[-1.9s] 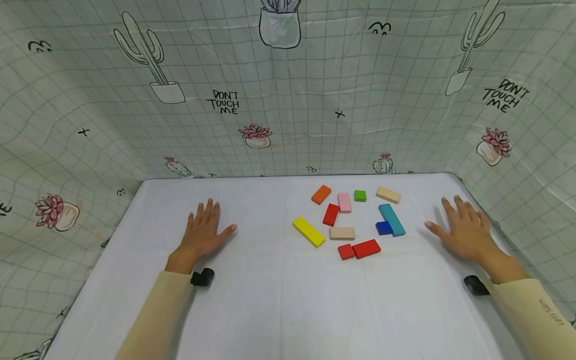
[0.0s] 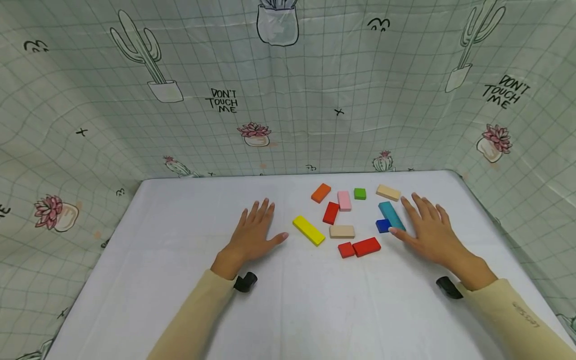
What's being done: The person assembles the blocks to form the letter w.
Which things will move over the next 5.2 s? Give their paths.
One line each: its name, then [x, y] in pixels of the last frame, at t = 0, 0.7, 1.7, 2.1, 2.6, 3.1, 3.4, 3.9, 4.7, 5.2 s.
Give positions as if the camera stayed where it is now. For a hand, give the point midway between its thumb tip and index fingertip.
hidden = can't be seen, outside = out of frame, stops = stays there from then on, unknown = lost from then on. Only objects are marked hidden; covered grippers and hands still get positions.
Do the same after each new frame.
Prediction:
long yellow block: [309, 230] [309, 230] [309, 230] [311, 230] [310, 229] [310, 231] [308, 232] [304, 236] [292, 240] [279, 241]
red rectangular block: [331, 213] [331, 213] [331, 213] [331, 213] [331, 213] [331, 213] [331, 212] [331, 213] [325, 212] [312, 212]
left hand: [282, 218] [302, 225] [311, 233] [312, 232] [313, 231] [312, 233] [310, 235] [306, 238] [294, 243] [283, 244]
right hand: [396, 215] [377, 219] [361, 221] [358, 219] [347, 215] [338, 212] [335, 211] [333, 213] [327, 212] [315, 213]

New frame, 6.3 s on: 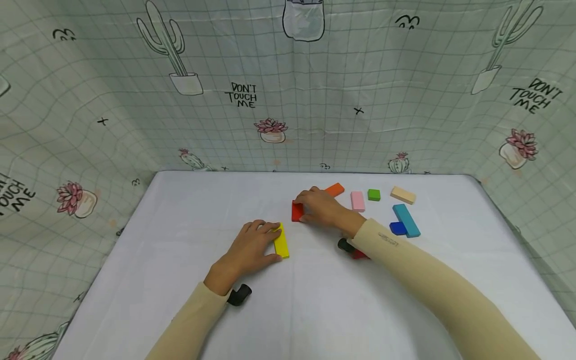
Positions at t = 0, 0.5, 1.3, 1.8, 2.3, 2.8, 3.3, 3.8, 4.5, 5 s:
red rectangular block: [297, 211] [282, 211] [276, 212] stops
left hand: [284, 244] [284, 244] [283, 244] [284, 244] [283, 243] [284, 244] [284, 238] [283, 232] stops
right hand: [300, 210] [285, 210] [279, 209] [277, 211] [277, 211] [278, 210] [282, 206] [306, 202] [336, 217] [348, 235]

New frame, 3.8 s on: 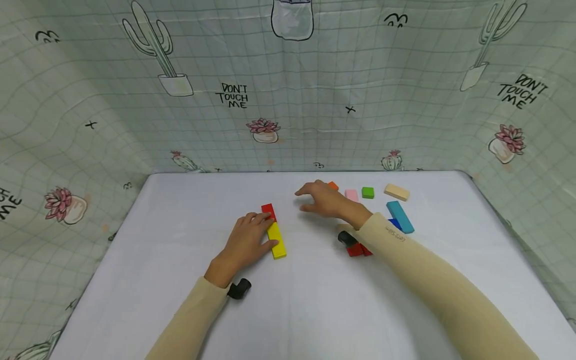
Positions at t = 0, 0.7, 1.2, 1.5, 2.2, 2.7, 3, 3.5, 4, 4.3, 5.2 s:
small red square block: [354, 250] [354, 250] [354, 250] [354, 250] [354, 251] [346, 253] [333, 254] [329, 254] [318, 255] [310, 256] [293, 259]
right hand: [300, 201] [330, 216] [343, 234] [349, 246] [355, 252] [345, 253] [331, 254] [332, 253] [320, 254] [312, 255] [296, 259]

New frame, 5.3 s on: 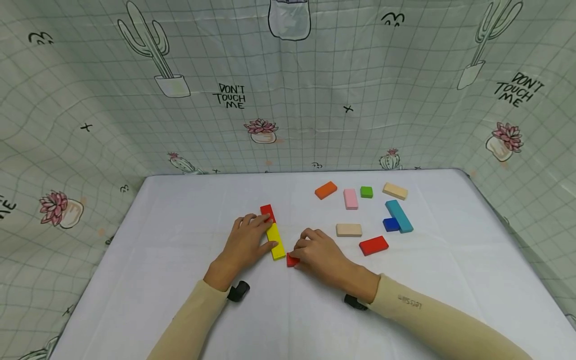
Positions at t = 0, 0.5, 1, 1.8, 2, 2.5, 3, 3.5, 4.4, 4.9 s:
plain wooden block: [349, 230] [349, 230] [349, 230] [349, 230] [349, 230] [349, 230] [345, 229] [344, 230] [322, 238] [323, 236]
left hand: [277, 232] [277, 233] [277, 233] [284, 237] [285, 241] [286, 245] stops
right hand: [295, 260] [294, 261] [294, 259] [325, 240] [332, 240] [344, 232] [351, 230] [348, 230] [325, 233] [329, 236]

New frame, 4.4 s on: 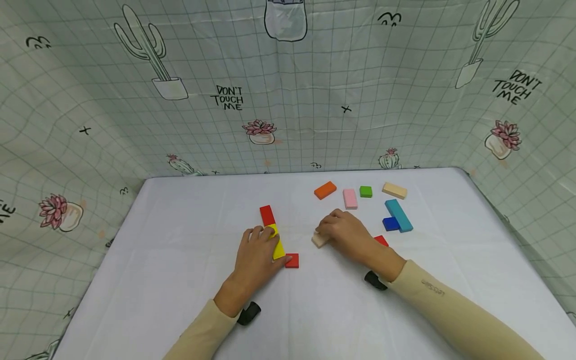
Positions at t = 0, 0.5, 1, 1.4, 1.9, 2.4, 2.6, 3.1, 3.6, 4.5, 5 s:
plain wooden block: [321, 238] [322, 236] [310, 239] [307, 241] stops
pink block: [350, 199] [350, 199] [350, 199] [350, 199] [350, 199] [350, 199] [350, 199] [350, 199] [350, 199] [349, 198] [342, 207]
left hand: [286, 248] [286, 247] [286, 247] [286, 248] [286, 248] [286, 247] [286, 248] [290, 246] [302, 250] [302, 255] [302, 255]
right hand: [324, 233] [328, 236] [315, 238] [310, 240] [309, 243] [309, 243] [309, 243] [319, 233] [337, 221] [352, 199] [343, 208]

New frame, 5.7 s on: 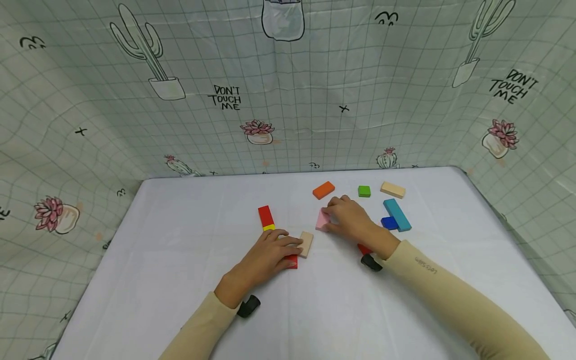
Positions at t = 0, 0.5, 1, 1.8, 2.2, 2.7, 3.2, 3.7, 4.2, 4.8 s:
pink block: [322, 219] [314, 222] stops
right hand: [325, 218] [319, 220] [315, 222] [314, 221] [314, 219] [313, 220] [313, 221] [322, 217] [338, 217] [361, 223]

